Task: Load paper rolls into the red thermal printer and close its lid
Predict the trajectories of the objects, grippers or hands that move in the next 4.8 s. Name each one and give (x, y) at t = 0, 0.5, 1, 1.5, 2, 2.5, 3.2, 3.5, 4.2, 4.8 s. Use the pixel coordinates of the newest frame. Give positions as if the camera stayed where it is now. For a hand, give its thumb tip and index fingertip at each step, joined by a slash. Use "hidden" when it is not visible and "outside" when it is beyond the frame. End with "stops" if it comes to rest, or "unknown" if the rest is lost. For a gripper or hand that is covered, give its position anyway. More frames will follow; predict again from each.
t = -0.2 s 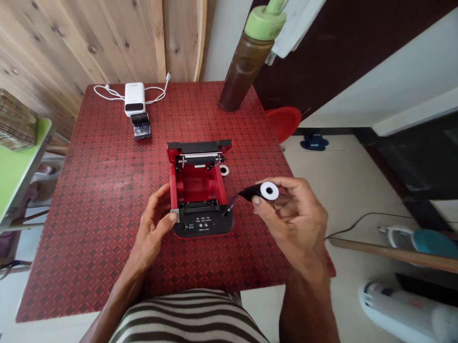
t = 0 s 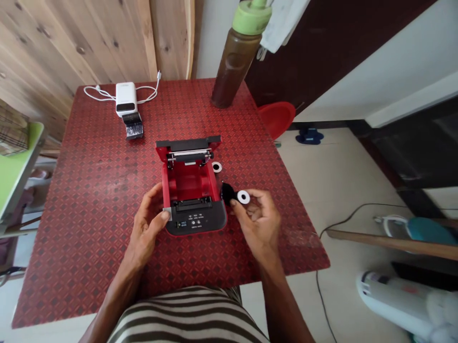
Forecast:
black paper roll with white end, narrow core: (239, 197) (227, 208) stops
black paper roll with white end, wide core: (217, 168) (217, 168) (218, 168) (255, 168) (216, 184) (189, 189) (187, 189) (184, 190) (187, 189) hidden
left hand: (166, 208)/(164, 185) (165, 208)/(163, 185) (166, 208)/(164, 185) (167, 208)/(164, 184) (169, 209)/(165, 185) (170, 209)/(166, 185) (170, 210)/(167, 186) (170, 208)/(167, 186) (164, 198)/(161, 180) (169, 178)/(164, 174)
right hand: (231, 200)/(240, 196) (225, 216)/(221, 203) (217, 178)/(217, 166) (243, 182)/(244, 168) (205, 196)/(210, 182) (191, 190)/(185, 185) (191, 182)/(186, 188) (192, 187)/(181, 190) (194, 193)/(192, 207) (212, 205)/(197, 208)

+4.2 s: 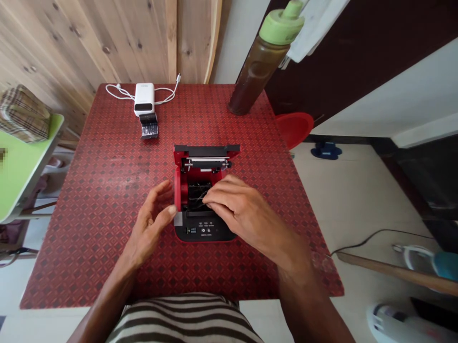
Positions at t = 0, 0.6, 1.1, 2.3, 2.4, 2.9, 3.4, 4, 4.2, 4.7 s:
black paper roll with white end, wide core: (199, 193) hidden hidden hidden hidden (201, 195) (195, 194) (200, 193) (260, 181) (237, 174)
left hand: (176, 201)/(173, 181) (184, 181)/(178, 177) (184, 199)/(178, 178) (182, 209)/(180, 184) (182, 209)/(179, 184) (181, 209)/(179, 185) (179, 209)/(178, 183) (177, 210)/(176, 185) (176, 211)/(175, 186) (173, 210)/(174, 185)
right hand: (206, 199)/(202, 213) (224, 214)/(209, 215) (217, 215)/(205, 217) (260, 208)/(241, 202) (255, 204)/(237, 199) (239, 198)/(227, 195) (199, 188)/(188, 187) (203, 194)/(197, 194) (247, 186)/(254, 172) (229, 173)/(238, 170)

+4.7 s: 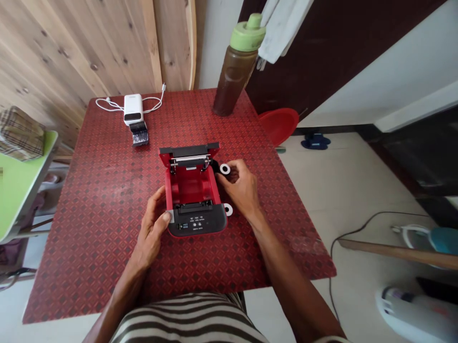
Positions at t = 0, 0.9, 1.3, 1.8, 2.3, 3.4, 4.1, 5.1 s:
black paper roll with white end, narrow core: (228, 210) (228, 210) (228, 210) (230, 210) (275, 213) (184, 194) (178, 189) hidden
left hand: (166, 210)/(166, 187) (164, 210)/(166, 187) (165, 210)/(166, 187) (166, 209)/(167, 187) (167, 210)/(167, 189) (169, 210)/(169, 189) (159, 203)/(165, 187) (176, 199)/(168, 178)
right hand: (217, 171)/(226, 168) (217, 179)/(220, 172) (216, 178)/(221, 166) (225, 218)/(223, 206) (254, 220)/(254, 206) (195, 186)/(189, 195) (191, 198)/(188, 208) (201, 209)/(198, 210)

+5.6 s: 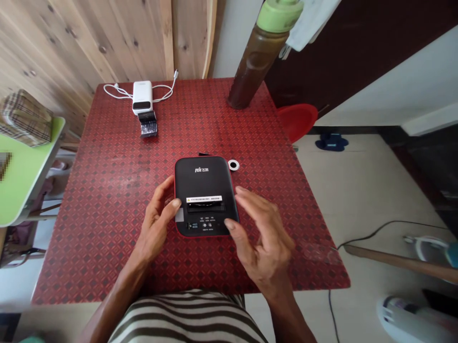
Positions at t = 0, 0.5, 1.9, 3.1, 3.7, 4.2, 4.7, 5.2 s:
black paper roll with white end, narrow core: hidden hidden (196, 192) (239, 218) stops
black paper roll with white end, wide core: (233, 166) (233, 166) (233, 166) (233, 166) (233, 166) (245, 167) (216, 195) (196, 187)
left hand: (182, 197)/(177, 175) (179, 207)/(177, 181) (181, 208)/(177, 182) (175, 207)/(175, 182) (175, 207)/(175, 183) (176, 207)/(174, 182) (180, 207)/(177, 183) (182, 207)/(177, 182)
right hand: (223, 216)/(224, 200) (236, 219)/(229, 199) (198, 185)/(192, 189) (234, 222)/(232, 213) (251, 203)/(251, 187) (235, 172)/(239, 166) (226, 206)/(211, 194) (210, 188)/(194, 189)

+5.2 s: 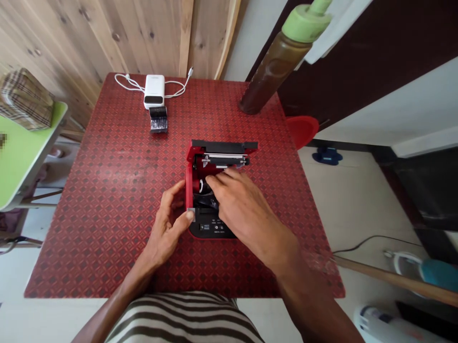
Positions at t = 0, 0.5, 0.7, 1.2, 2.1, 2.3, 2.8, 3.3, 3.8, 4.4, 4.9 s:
left hand: (194, 208)/(188, 182) (193, 209)/(188, 182) (194, 208)/(188, 182) (182, 182)/(177, 159) (197, 197)/(188, 171) (197, 198)/(190, 171) (194, 206)/(189, 178) stops
right hand: (221, 190)/(204, 190) (218, 183)/(197, 182) (227, 187)/(197, 181) (219, 212)/(206, 218) (223, 218)/(213, 219) (220, 217)/(213, 216) (255, 227)/(258, 213) (271, 205)/(267, 196) (256, 204)/(256, 196) (221, 190)/(212, 192) (211, 179)/(199, 176)

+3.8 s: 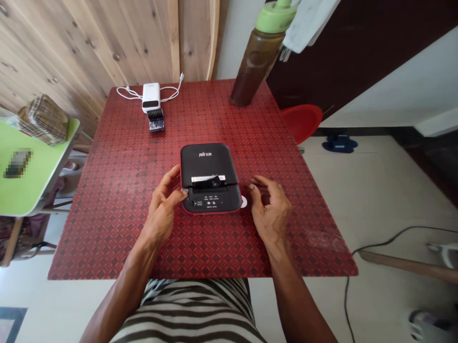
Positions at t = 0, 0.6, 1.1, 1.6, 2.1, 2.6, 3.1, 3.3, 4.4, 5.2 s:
black paper roll with white end, narrow core: (244, 201) (244, 201) (244, 201) (244, 201) (244, 201) (244, 201) (244, 201) (244, 201) (213, 174) (200, 177)
black paper roll with white end, wide core: hidden (204, 174) (201, 172) (201, 168) (267, 144) (242, 155) stops
left hand: (189, 190)/(186, 164) (189, 189)/(185, 168) (187, 189)/(184, 167) (188, 189)/(185, 168) (186, 190)/(184, 168) (187, 188)/(183, 166) (186, 187)/(183, 166) (185, 188)/(182, 167) (195, 168)/(196, 153) (193, 168)/(194, 153)
right hand: (250, 184)/(251, 178) (213, 171)/(205, 175) (206, 165)/(195, 165) (207, 169)/(200, 167) (257, 151)/(263, 142) (237, 160)/(243, 155) (249, 174)/(254, 160) (251, 207)/(249, 186) (224, 178)/(212, 173) (217, 175)/(207, 180)

